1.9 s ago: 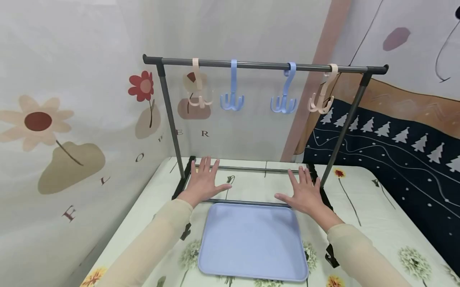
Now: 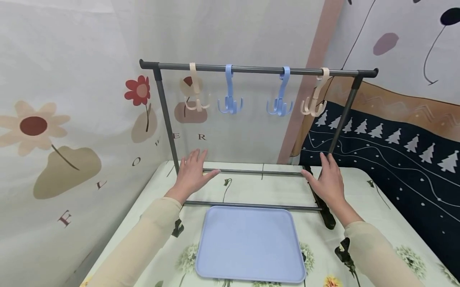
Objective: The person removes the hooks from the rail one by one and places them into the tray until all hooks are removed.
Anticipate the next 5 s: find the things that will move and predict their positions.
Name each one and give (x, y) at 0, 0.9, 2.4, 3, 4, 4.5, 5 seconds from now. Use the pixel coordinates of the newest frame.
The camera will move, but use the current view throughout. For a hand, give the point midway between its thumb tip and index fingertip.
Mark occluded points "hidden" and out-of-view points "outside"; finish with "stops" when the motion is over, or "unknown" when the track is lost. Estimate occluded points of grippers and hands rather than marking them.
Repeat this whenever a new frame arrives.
left hand: (206, 160) (200, 150) (186, 135) (180, 119) (181, 82) (187, 80) (189, 81)
right hand: (308, 162) (328, 153) (324, 155) stops

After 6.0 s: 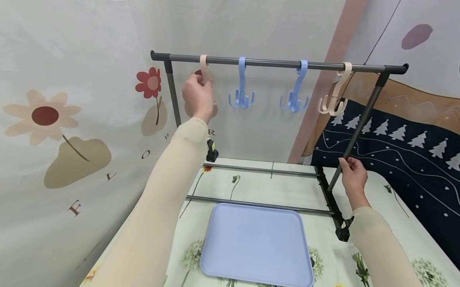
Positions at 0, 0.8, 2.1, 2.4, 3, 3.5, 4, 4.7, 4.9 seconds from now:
beige four-prong hook: (207, 78) (204, 71) (238, 141) (248, 159) (267, 186) (275, 199) (279, 206) (279, 213) (279, 214)
left hand: (201, 78) (200, 70) (234, 140) (245, 158) (263, 184) (271, 196) (274, 204) (274, 211) (274, 212)

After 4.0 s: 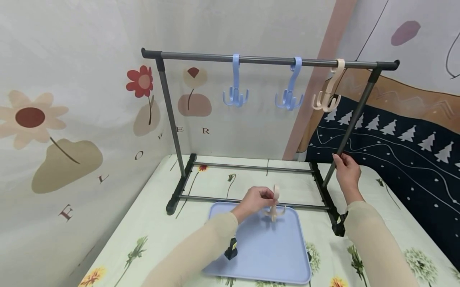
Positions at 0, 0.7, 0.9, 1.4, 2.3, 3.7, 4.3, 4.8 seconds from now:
left hand: (270, 202) (270, 208) (270, 209) (262, 194) (242, 154) (224, 83) (230, 76) (230, 77)

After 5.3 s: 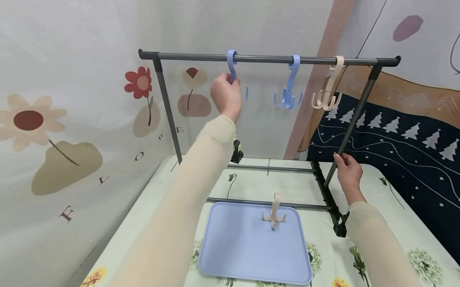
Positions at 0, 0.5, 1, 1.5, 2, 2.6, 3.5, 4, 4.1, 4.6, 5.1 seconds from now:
blue four-prong hook: (234, 77) (232, 69) (234, 63) (232, 75) (235, 107) (237, 157) (239, 200) (238, 205) stops
left hand: (230, 76) (229, 69) (230, 64) (227, 73) (232, 106) (233, 156) (235, 198) (236, 204) (234, 204) (221, 197) (203, 175)

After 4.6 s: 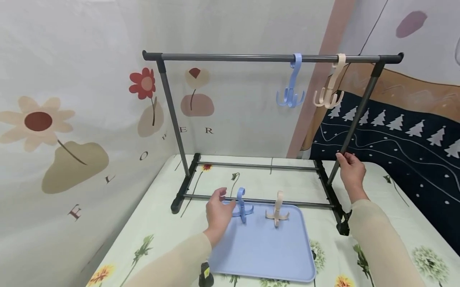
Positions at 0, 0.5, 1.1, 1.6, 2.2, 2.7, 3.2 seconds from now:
left hand: (224, 196) (207, 174) (178, 145) (166, 123) (170, 121) stops
right hand: (335, 153) (336, 155) (334, 163) (335, 146) (340, 111) (336, 79) (325, 76)

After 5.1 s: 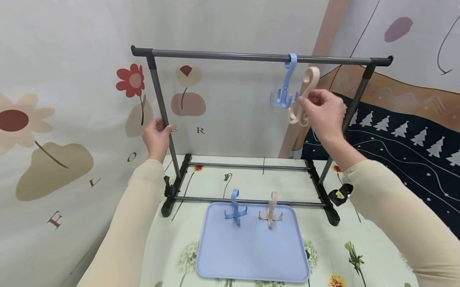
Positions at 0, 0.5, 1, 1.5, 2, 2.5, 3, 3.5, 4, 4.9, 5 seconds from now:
beige four-prong hook: (304, 96) (282, 132) (265, 159) (251, 190) (245, 219) (244, 227) stops
right hand: (298, 95) (274, 131) (257, 159) (242, 192) (238, 219) (237, 227) (235, 228) (236, 223) (242, 212) (263, 164) (267, 156)

